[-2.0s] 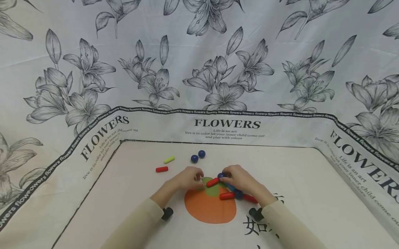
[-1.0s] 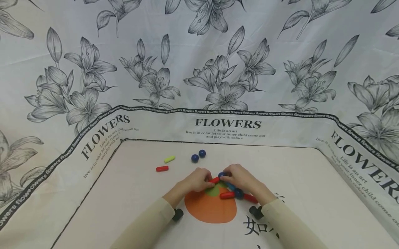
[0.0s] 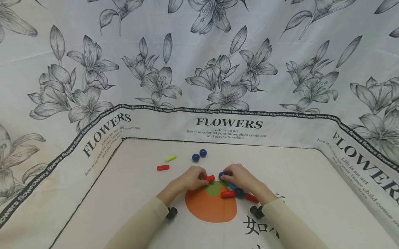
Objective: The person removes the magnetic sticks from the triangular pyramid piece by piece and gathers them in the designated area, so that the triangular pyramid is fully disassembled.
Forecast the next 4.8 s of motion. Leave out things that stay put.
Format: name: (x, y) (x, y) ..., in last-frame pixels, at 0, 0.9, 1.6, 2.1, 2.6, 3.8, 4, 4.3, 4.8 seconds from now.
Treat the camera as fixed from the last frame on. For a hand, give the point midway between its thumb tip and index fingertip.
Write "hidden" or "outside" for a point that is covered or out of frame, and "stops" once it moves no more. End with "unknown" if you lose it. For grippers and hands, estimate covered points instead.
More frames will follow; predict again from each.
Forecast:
red magnetic stick: (209, 178) (178, 168) stops
dark blue magnetic ball: (223, 176) (222, 176) (223, 176) (218, 182) (216, 188) (211, 171) (211, 165) (212, 161) (210, 161)
red magnetic stick: (228, 194) (228, 194) (228, 194) (229, 200) (233, 204) stops
left hand: (214, 181) (184, 172) (182, 171) (206, 179) (224, 189) (220, 172) (219, 165) (220, 160) (219, 159)
right hand: (227, 176) (227, 176) (233, 182) (231, 187) (230, 191) stops

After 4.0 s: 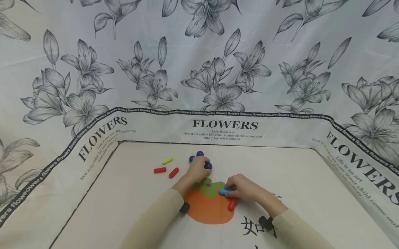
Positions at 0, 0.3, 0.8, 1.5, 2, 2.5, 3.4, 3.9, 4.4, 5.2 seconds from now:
dark blue magnetic ball: (208, 166) (209, 162) (207, 162) (202, 161) stops
light blue magnetic stick: (225, 192) (225, 192) (225, 192) (225, 192) (226, 191) (227, 192) (218, 187) (192, 184) (164, 182) (156, 182)
left hand: (216, 166) (217, 162) (215, 160) (222, 187) (230, 193) (232, 194) (224, 190) (198, 187) (172, 184) (162, 183)
right hand: (229, 194) (230, 194) (230, 194) (236, 190) (241, 191) stops

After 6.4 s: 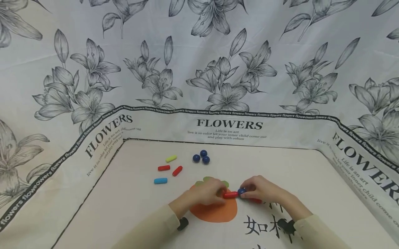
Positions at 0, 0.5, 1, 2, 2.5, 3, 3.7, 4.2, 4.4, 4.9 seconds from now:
red magnetic stick: (230, 195) (231, 195) (231, 195) (188, 177) (185, 176) stops
red magnetic stick: (255, 200) (255, 201) (254, 201) (253, 201) (247, 204) (237, 202) (232, 200) (233, 195) (232, 194) (229, 197)
left hand: (232, 197) (234, 197) (234, 197) (193, 180) (190, 180) (190, 180) (213, 189) (238, 198) (238, 196) (234, 197)

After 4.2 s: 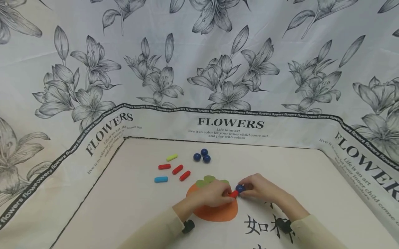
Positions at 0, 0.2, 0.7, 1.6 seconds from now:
red magnetic stick: (234, 194) (233, 194) (230, 196) (183, 189)
left hand: (238, 197) (238, 196) (235, 196) (191, 192)

